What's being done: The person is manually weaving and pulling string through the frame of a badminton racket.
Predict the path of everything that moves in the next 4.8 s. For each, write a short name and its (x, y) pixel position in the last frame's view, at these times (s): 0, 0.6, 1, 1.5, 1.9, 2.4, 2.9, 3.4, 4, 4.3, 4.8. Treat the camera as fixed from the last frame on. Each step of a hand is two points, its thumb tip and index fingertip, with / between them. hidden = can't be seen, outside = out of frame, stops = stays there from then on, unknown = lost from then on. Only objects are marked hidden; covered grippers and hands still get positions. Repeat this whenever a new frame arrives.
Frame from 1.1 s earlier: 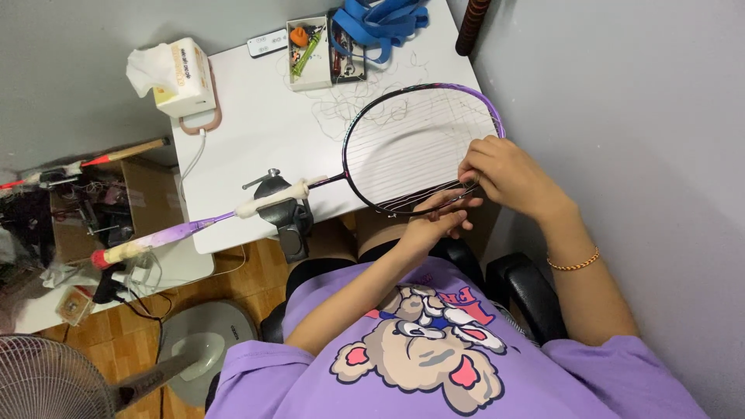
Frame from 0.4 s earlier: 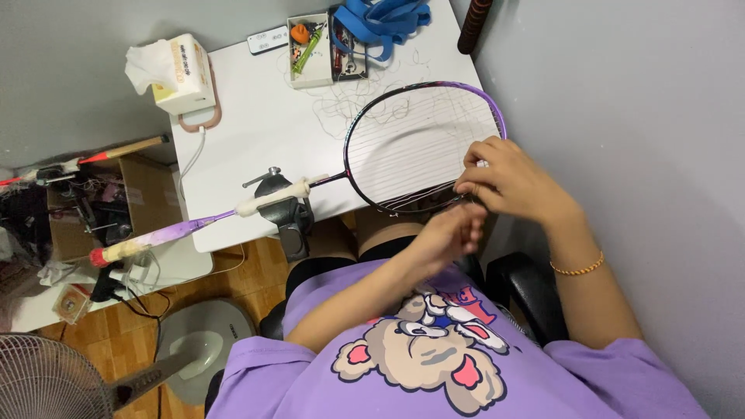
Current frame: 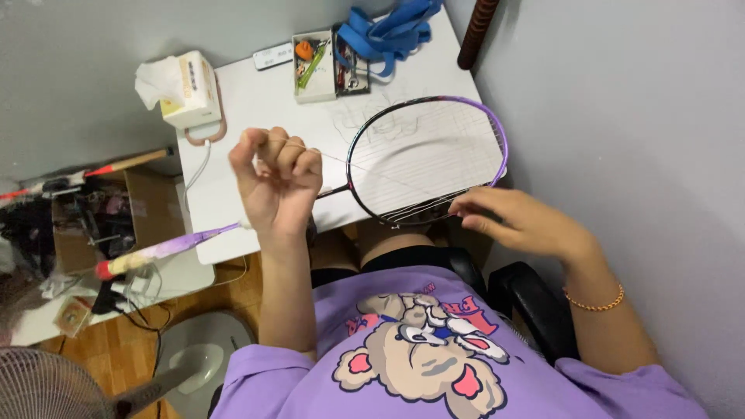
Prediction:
thin white racket string: (378, 134) (487, 207) (423, 130) (400, 147) (413, 135) (437, 135) (425, 131) (418, 152) (341, 170) (294, 157) (324, 150)
left hand: (236, 137)/(247, 140) (188, 133)/(196, 119) (434, 246)/(446, 225) (151, 123)/(152, 116) (220, 155)/(242, 143) (338, 198)/(346, 183) (324, 168)/(300, 128) (92, 139)/(106, 140) (128, 134)/(162, 145) (364, 195)/(343, 143) (176, 114)/(148, 97)
right hand: (464, 221)/(458, 214) (596, 207)/(578, 235) (397, 163)/(388, 190) (411, 192)/(424, 210) (314, 205)/(323, 214) (340, 182)/(347, 193) (425, 197)/(427, 202) (455, 184)/(460, 182) (449, 188)/(453, 188) (414, 203)/(417, 204) (460, 188)/(463, 189)

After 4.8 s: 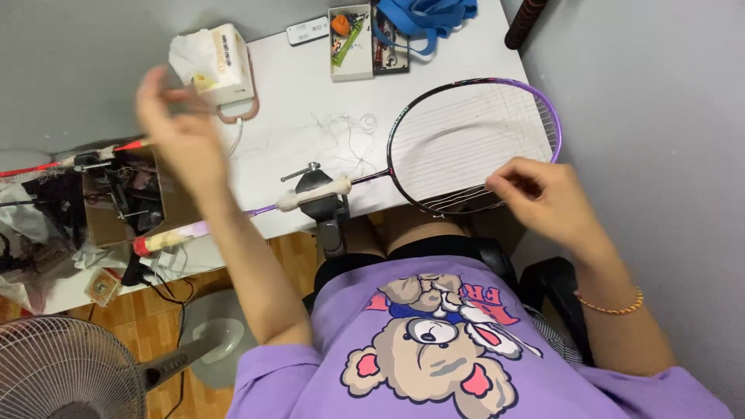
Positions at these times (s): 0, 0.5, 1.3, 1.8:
thin white racket string: (349, 137) (364, 138) (375, 139) (394, 137)
left hand: (201, 94)/(173, 76) (207, 125)/(214, 115) (419, 220)/(417, 218) (455, 287)/(449, 280)
right hand: (493, 183)/(494, 184) (478, 194)/(482, 192) (505, 207)/(504, 196) (494, 210)/(468, 215)

